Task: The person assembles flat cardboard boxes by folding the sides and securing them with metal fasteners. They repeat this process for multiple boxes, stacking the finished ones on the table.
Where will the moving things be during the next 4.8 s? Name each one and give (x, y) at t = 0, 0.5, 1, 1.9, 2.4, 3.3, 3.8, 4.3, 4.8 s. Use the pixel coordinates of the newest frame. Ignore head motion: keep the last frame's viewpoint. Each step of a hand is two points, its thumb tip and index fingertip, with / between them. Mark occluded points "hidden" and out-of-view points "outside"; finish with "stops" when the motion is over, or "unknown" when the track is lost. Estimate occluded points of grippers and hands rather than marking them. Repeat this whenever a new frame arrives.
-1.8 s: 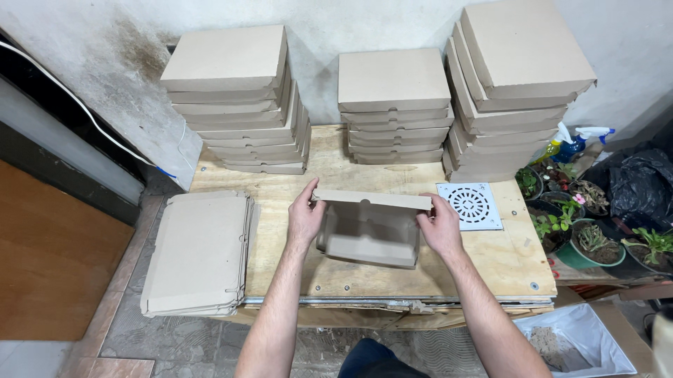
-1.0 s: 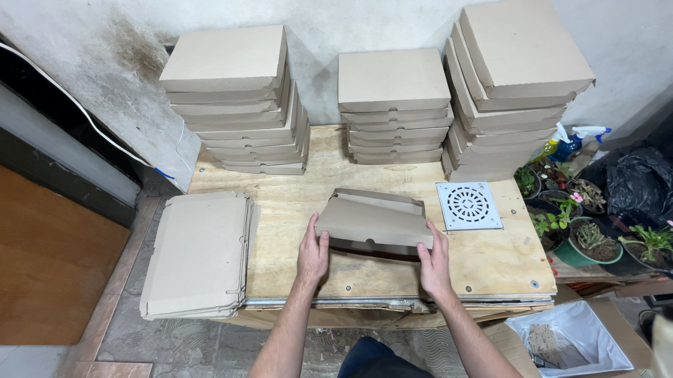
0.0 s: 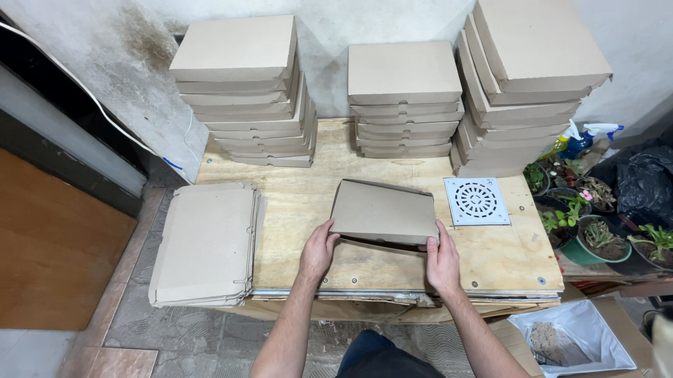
left hand: (339, 233)/(333, 220) (342, 234)/(336, 225) (346, 239)/(337, 232) (381, 236)/(397, 211) (396, 231)/(410, 210) (391, 223)/(402, 210) (391, 228)/(402, 215) stops
right hand: (433, 236)/(438, 217) (436, 233)/(439, 222) (429, 237)/(435, 225) (429, 243)/(436, 222) (428, 243)/(430, 228) (428, 246)/(428, 232) (422, 249)/(420, 239) (423, 247)/(421, 241) (418, 247)/(422, 247)

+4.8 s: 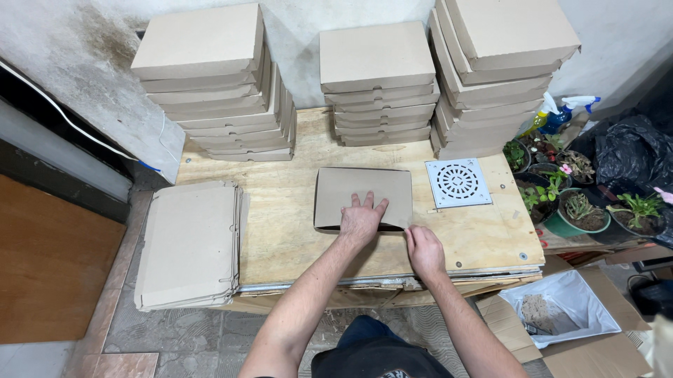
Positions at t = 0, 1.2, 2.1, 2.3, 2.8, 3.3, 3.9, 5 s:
cardboard box lid with thumb notch: (363, 198) (361, 198) (361, 197) (361, 197) (359, 197) (362, 197) (362, 197) (409, 159)
cardboard box base tray: (365, 204) (365, 204) (365, 204) (365, 204) (365, 204) (365, 204) (365, 204) (343, 196)
left hand: (373, 214)/(386, 202) (373, 215)/(384, 204) (373, 221)/(386, 214) (372, 223)/(384, 212) (340, 236)/(328, 208) (326, 237)/(314, 219) (325, 238)/(314, 221) (312, 228)/(310, 226)
right hand: (405, 230)/(408, 230) (401, 229)/(405, 227) (407, 230)/(404, 225) (417, 226)/(413, 219) (403, 228)/(401, 213) (403, 227)/(412, 211) (404, 219)/(405, 203) (470, 196)/(470, 192)

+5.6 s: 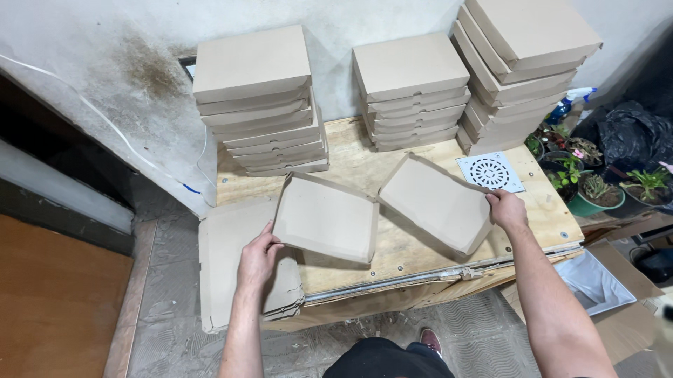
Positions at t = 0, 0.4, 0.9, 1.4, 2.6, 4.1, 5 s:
cardboard box lid with thumb notch: (437, 204) (423, 211) (423, 220) (423, 220) hidden (421, 209) (420, 217)
cardboard box base tray: (326, 217) (324, 198) (409, 169) (423, 176) (427, 202) (416, 207) (413, 214)
left hand: (282, 246)/(280, 243) (282, 235)/(280, 232) (361, 201)/(359, 197) (378, 189)/(376, 168) (391, 215)/(382, 201) (374, 220)/(361, 212) (373, 223)/(359, 219)
right hand: (488, 194)/(489, 192) (466, 186)/(479, 175) (472, 159)/(474, 154) (475, 176)/(478, 169) (457, 237)/(470, 206) (470, 223)/(474, 215) (450, 197)/(452, 178)

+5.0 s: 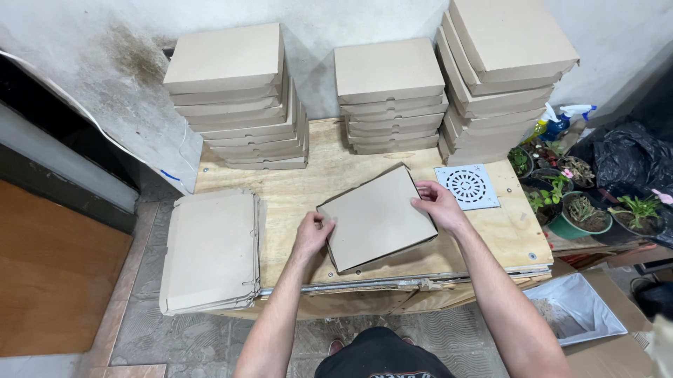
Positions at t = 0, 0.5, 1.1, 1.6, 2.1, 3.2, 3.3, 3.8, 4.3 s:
cardboard box lid with thumb notch: (379, 220) (376, 204) (370, 210) (363, 213) (369, 211) (381, 220) (376, 199) (372, 189) (329, 203)
cardboard box base tray: (376, 217) (372, 208) (368, 214) (361, 217) (366, 216) (379, 215) (372, 197) hidden hidden
left hand: (335, 222)/(323, 217) (365, 182)/(371, 170) (359, 188)/(365, 183) (360, 201)/(361, 182) (360, 216)/(358, 171) (346, 207)/(343, 202) (341, 198)/(338, 196) (326, 204)/(330, 187) (285, 214)/(279, 206)
right hand: (411, 204)/(417, 184) (392, 192)/(390, 173) (379, 191)/(377, 182) (371, 200)/(373, 189) (372, 199)/(375, 180) (423, 170)/(422, 169) (425, 170)/(419, 175) (406, 193)/(409, 193) (351, 207)/(359, 204)

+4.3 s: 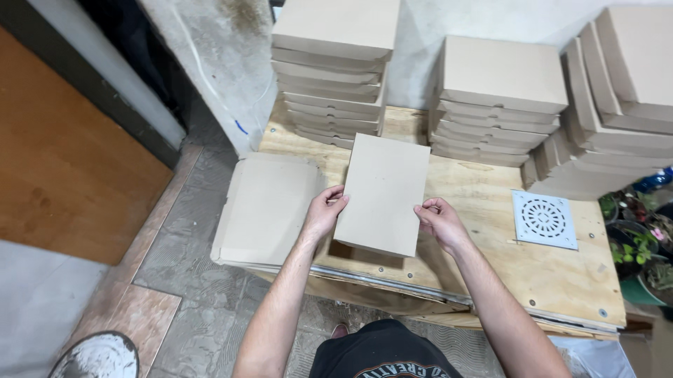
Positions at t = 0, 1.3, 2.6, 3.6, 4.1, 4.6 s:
cardboard box lid with thumb notch: (383, 194) (449, 170) (510, 65) stops
die-cut cardboard box blank: (267, 210) (267, 210) (267, 210) (264, 209) (280, 184) (425, 203)
left hand: (347, 197)/(342, 186) (386, 196)/(382, 178) (385, 201)/(383, 196) (299, 220)/(294, 223) (302, 210)/(301, 205) (371, 200)/(372, 197)
right hand: (416, 208)/(423, 206) (436, 213)/(442, 211) (438, 165)/(436, 157) (316, 222)/(315, 218) (327, 205)/(322, 208) (459, 191)/(494, 170)

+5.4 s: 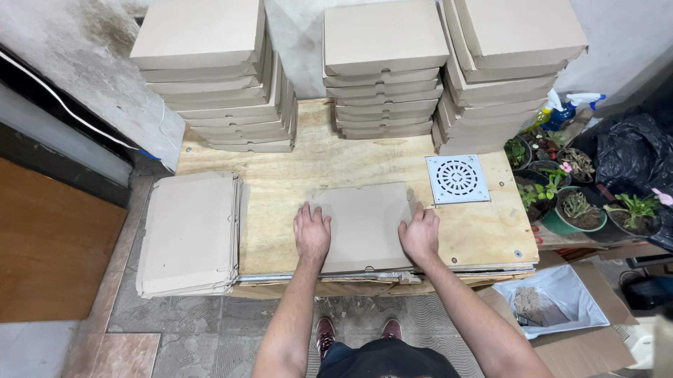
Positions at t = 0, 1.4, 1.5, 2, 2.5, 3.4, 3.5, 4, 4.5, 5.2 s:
die-cut cardboard box blank: (364, 227) (365, 228) (363, 228) (363, 227) (365, 230) (349, 235) (350, 234) (357, 229) (367, 223) (357, 233)
left hand: (330, 217)/(318, 207) (308, 203)/(312, 196) (311, 204)/(314, 197) (319, 197)/(323, 195) (281, 199)/(297, 199) (297, 207)/(298, 196) (298, 210)/(298, 197) (306, 209)/(308, 201) (313, 212)/(317, 221) (309, 212)/(310, 209)
right hand: (403, 223)/(420, 204) (337, 215)/(339, 193) (336, 215)/(338, 193) (335, 214)/(336, 193) (354, 205)/(367, 186) (314, 244)/(313, 242) (317, 246)/(315, 244) (323, 240)/(322, 235) (360, 207)/(374, 191) (331, 212)/(340, 195)

